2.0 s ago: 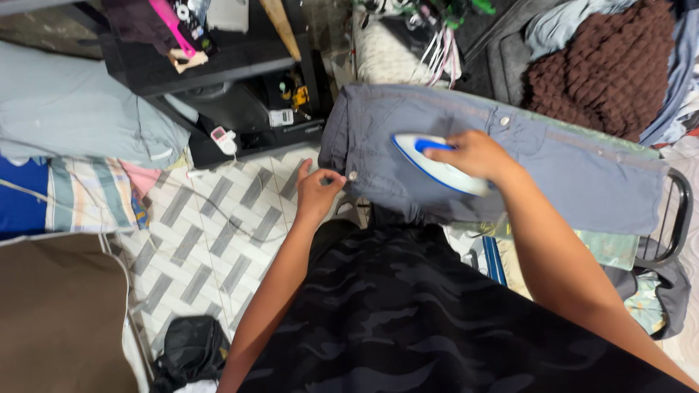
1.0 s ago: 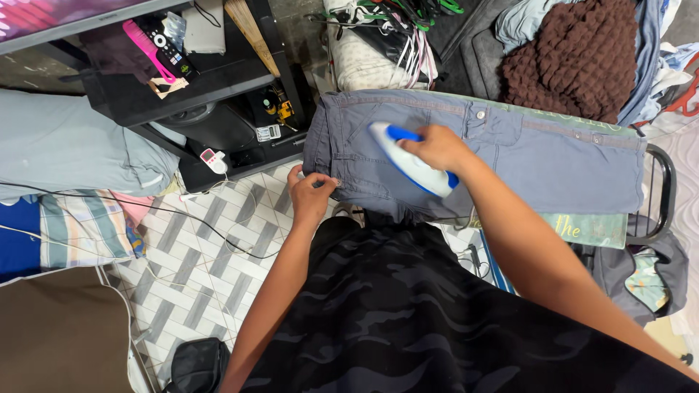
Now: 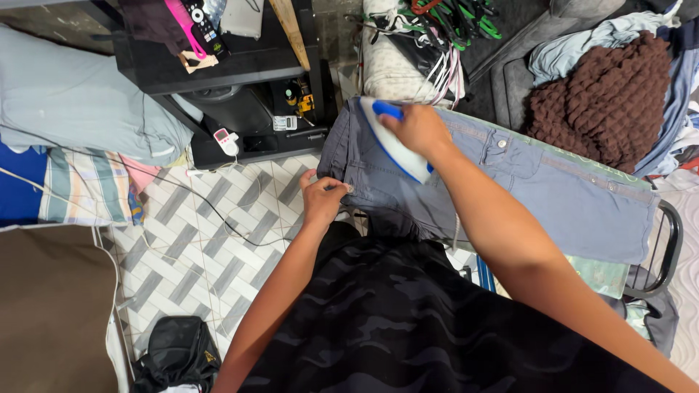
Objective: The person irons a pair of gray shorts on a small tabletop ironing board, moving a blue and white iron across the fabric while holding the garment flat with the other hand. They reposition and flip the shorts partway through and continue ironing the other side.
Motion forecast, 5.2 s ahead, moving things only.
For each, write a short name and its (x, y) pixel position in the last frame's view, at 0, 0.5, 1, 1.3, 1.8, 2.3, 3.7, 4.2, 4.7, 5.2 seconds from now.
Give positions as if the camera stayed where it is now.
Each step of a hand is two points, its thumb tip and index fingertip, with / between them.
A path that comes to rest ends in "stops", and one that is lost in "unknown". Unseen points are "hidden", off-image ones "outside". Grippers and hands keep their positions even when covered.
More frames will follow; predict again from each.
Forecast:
blue and white iron: (395, 139) (413, 154) (406, 196) (423, 185) (411, 166) (396, 150) (446, 168) (471, 207) (472, 205) (475, 181)
left hand: (348, 187)/(343, 189) (351, 188)/(345, 187) (350, 192)/(344, 192) (351, 190)/(344, 192) (349, 191)/(343, 193) (349, 192)/(342, 195) (367, 182)/(363, 171) (414, 195)/(411, 161) stops
right hand: (382, 118)/(403, 123) (399, 147)/(418, 145) (392, 196)/(405, 189) (410, 176)/(428, 177) (395, 156)/(413, 154) (382, 142)/(402, 141) (435, 148)/(452, 158) (470, 183)/(472, 203) (489, 178)/(476, 193) (488, 150)/(476, 168)

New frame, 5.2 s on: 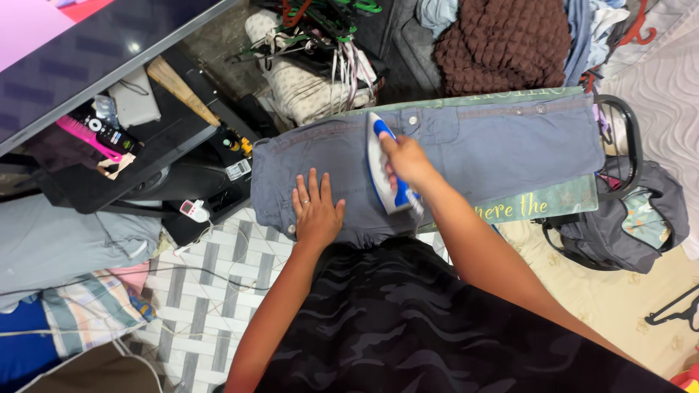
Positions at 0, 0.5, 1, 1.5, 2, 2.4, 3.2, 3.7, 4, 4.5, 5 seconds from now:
blue and white iron: (387, 164) (382, 165) (381, 150) (382, 152) (435, 207) (438, 177) (379, 196) (395, 196) (426, 190) (429, 188) (387, 207)
left hand: (342, 203)/(324, 174) (343, 203)/(324, 176) (343, 202)/(326, 174) (344, 201)/(326, 173) (341, 199)/(323, 170) (319, 203)/(301, 175) (307, 210)/(282, 186) (308, 209)/(284, 184) (317, 216)/(286, 194) (337, 250)/(328, 239) (336, 254)/(331, 252)
right hand: (380, 132)/(382, 151) (386, 130)/(383, 151) (388, 114)/(381, 137) (391, 115)/(384, 140) (422, 202)/(426, 203) (423, 160)/(436, 169) (355, 188)/(369, 180) (384, 211)/(395, 194) (427, 206)/(426, 189) (431, 206)/(429, 189) (372, 216)/(382, 198)

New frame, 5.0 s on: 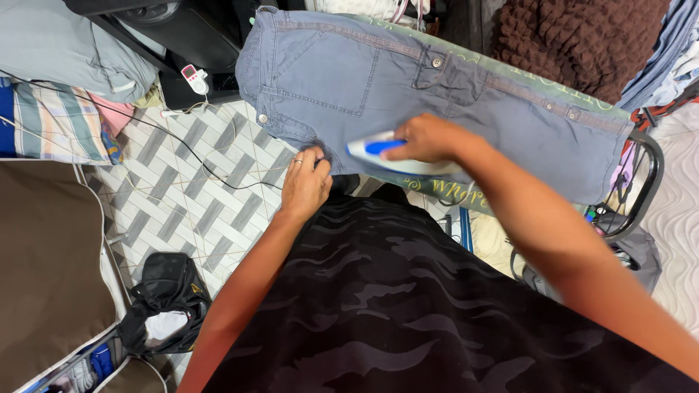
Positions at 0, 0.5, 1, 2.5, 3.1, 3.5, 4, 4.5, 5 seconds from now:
blue and white iron: (400, 154) (419, 156) (436, 166) (389, 101) (386, 115) (389, 119) (418, 127) (445, 137) (463, 124)
left hand: (327, 177)/(324, 173) (329, 176)/(327, 170) (328, 178)/(326, 173) (332, 103)/(318, 70) unknown
right hand: (381, 154)/(398, 144) (409, 167)/(417, 152) (423, 163)/(439, 159) (390, 76)/(388, 94) (398, 82)/(390, 103) (403, 85)/(394, 106) (416, 107)/(417, 115) (447, 114)/(449, 135) (460, 102)/(462, 120)

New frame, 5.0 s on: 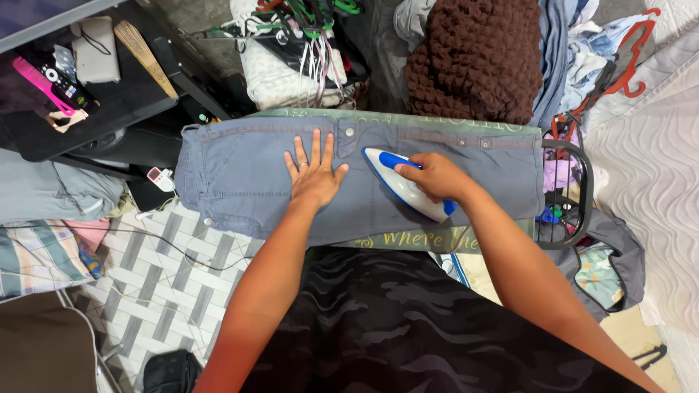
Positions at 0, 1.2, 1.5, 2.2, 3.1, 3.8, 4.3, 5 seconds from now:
blue and white iron: (408, 183) (404, 159) (389, 179) (416, 172) (405, 172) (414, 212) (443, 189) (494, 194)
left hand: (347, 167)/(330, 136) (349, 171)/(333, 138) (331, 212)/(307, 165) (330, 213)/(301, 163) (328, 211)/(300, 161) (323, 199)/(302, 162) (344, 196)/(328, 165) (358, 198)/(339, 171)
right hand: (399, 167)/(408, 179) (402, 137)/(405, 156) (389, 152)/(390, 169) (406, 151)/(413, 160) (386, 158)/(401, 160) (402, 217)/(410, 210) (436, 187)/(444, 186) (487, 194)/(493, 189)

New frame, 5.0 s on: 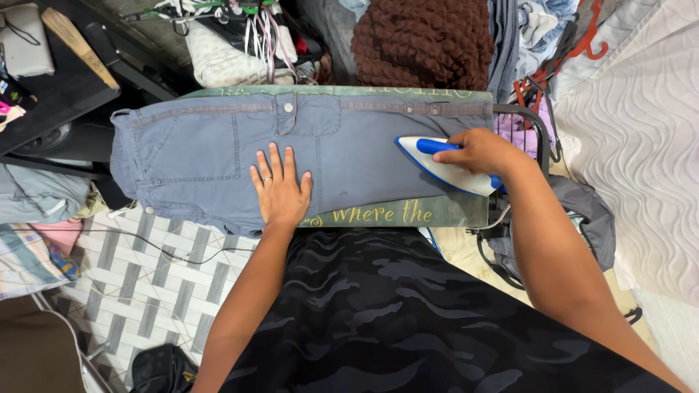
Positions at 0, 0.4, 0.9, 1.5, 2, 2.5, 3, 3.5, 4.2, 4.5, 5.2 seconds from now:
blue and white iron: (446, 163) (396, 180) (425, 166) (480, 155) (448, 153) (522, 148) (494, 159) (483, 163) (402, 184) (387, 143) (362, 152)
left hand: (309, 174)/(287, 147) (308, 172)/(288, 145) (307, 174)/(288, 146) (311, 172)/(292, 145) (321, 171)/(299, 146) (373, 179)/(348, 153) (372, 177)/(348, 151) (371, 176)/(346, 150) (335, 175)/(322, 147) (333, 175)/(319, 149) (306, 136)/(295, 117)
right hand: (437, 162)/(447, 158) (372, 196)/(386, 182) (412, 162)/(429, 157) (467, 140)/(492, 137) (439, 151)/(449, 138) (513, 143)/(521, 130) (483, 155)/(493, 141) (471, 169)/(477, 154) (391, 172)/(395, 179) (377, 123)/(381, 132) (345, 145)/(354, 149)

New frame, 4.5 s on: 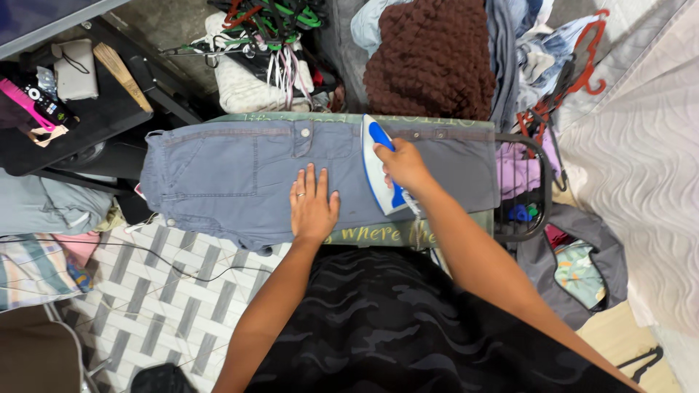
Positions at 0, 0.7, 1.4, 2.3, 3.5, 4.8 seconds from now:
blue and white iron: (386, 166) (361, 173) (347, 164) (370, 167) (357, 174) (378, 158)
left hand: (335, 196)/(322, 171) (310, 159)/(300, 142) (295, 145)/(294, 142) (293, 146)/(293, 142) (291, 145)/(290, 141) (323, 176)/(307, 150)
right hand: (375, 147)/(380, 156) (346, 167)/(354, 171) (332, 149)/(348, 157) (361, 147)/(371, 160) (342, 163)/(353, 170) (365, 138)/(374, 149)

